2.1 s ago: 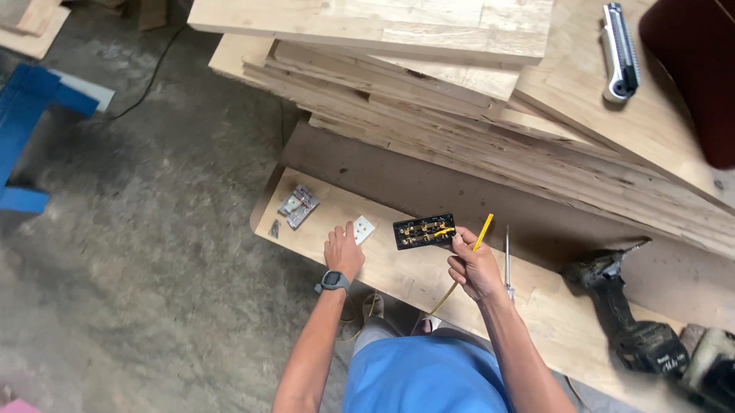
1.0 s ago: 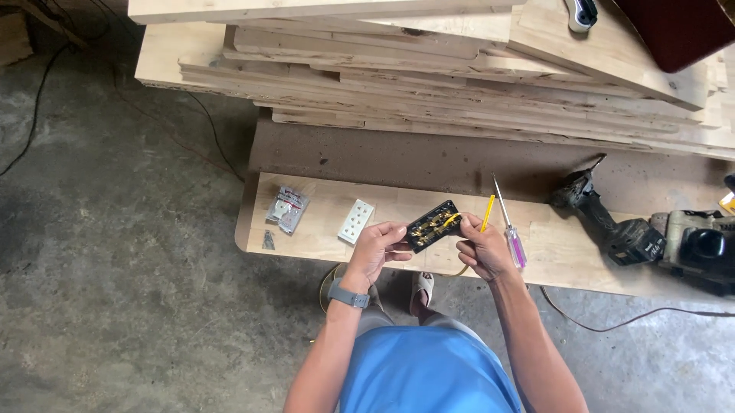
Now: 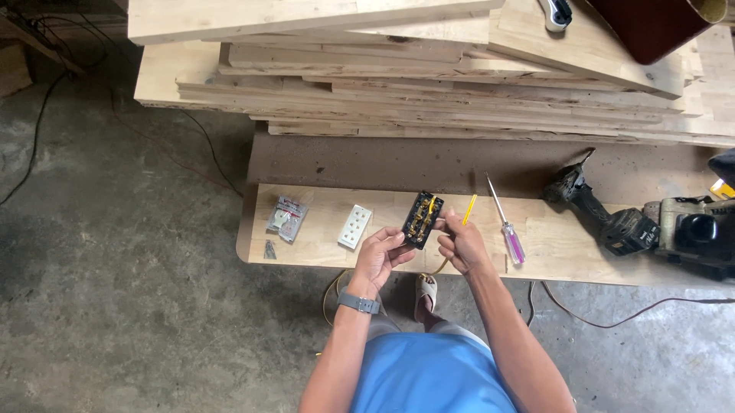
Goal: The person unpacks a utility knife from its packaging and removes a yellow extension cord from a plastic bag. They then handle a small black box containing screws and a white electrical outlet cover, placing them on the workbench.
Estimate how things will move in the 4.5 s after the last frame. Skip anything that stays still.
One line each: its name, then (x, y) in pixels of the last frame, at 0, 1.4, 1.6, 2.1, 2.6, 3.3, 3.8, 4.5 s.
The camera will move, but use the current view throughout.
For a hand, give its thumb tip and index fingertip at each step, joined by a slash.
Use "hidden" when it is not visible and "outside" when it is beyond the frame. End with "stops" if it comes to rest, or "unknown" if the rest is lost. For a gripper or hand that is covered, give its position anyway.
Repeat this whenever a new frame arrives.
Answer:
black socket base with brass contacts: (421, 219) (419, 224) (420, 222) (417, 196) (415, 190) (418, 208) (405, 222) (416, 230)
yellow electrical cord: (467, 215) (462, 233) (464, 231) (468, 221) (467, 217) (450, 253) (451, 246) (463, 257)
left hand: (403, 236)/(403, 233) (409, 205)/(411, 199) (407, 203)/(410, 198) (394, 179)/(397, 179) (391, 169)/(395, 169) (400, 191)/(403, 189) (395, 205)/(395, 204) (421, 207)/(420, 207)
right hand: (448, 208)/(437, 212) (434, 238)/(426, 231) (437, 237)/(428, 230) (441, 218)/(429, 219) (439, 212)/(428, 210) (455, 226)/(432, 231) (450, 245)/(437, 248) (463, 255)/(454, 253)

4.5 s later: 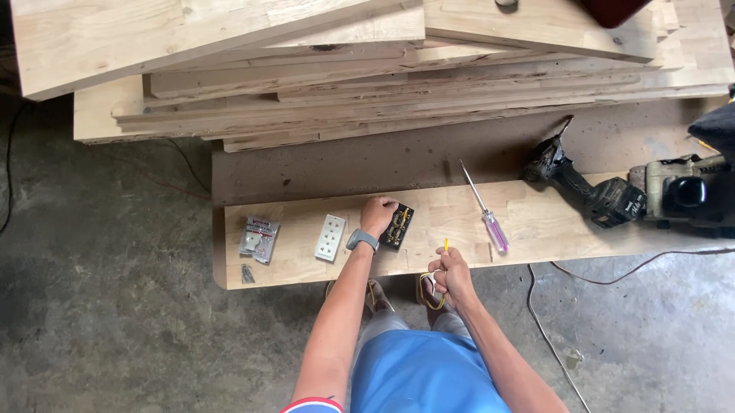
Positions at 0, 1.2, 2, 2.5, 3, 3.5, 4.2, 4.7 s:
black socket base with brass contacts: (397, 227) (407, 215) (397, 225) stops
yellow electrical cord: (446, 252) (420, 272) (405, 278) (396, 307) (409, 356) (393, 397) outside (439, 347)
left hand: (398, 204)/(398, 203) (395, 204)/(398, 201) (403, 276)/(407, 278) (383, 315)/(385, 317) (399, 351)/(402, 358) (378, 386)/(381, 388) (417, 386)/(413, 382) (394, 288)/(401, 293)
right hand: (445, 252)/(436, 249) (425, 258)/(423, 255) (410, 283)/(406, 277) (405, 320)/(408, 329) (411, 362)/(427, 362) (385, 380)/(399, 378) (416, 372)/(429, 375) (422, 312)/(426, 329)

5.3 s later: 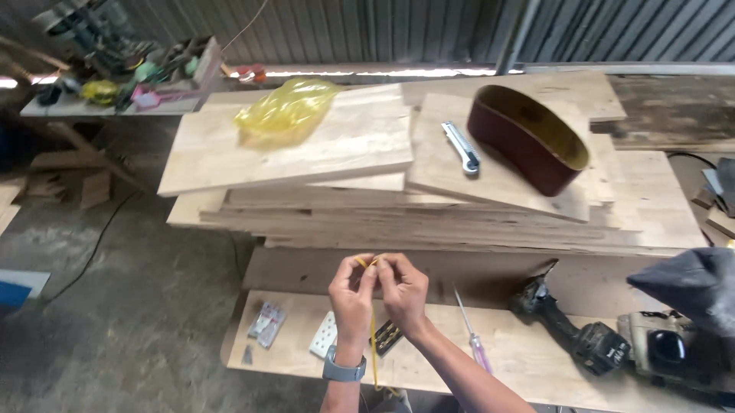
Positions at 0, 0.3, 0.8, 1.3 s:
yellow electrical cord: (371, 281) (379, 276) (393, 296) (370, 328)
left hand: (372, 266)/(374, 261) (387, 273)/(388, 291) (404, 297)/(405, 309) (381, 326)/(383, 336)
right hand: (382, 263)/(376, 265) (391, 273)/(394, 281) (405, 286)/(414, 296) (378, 314)/(393, 322)

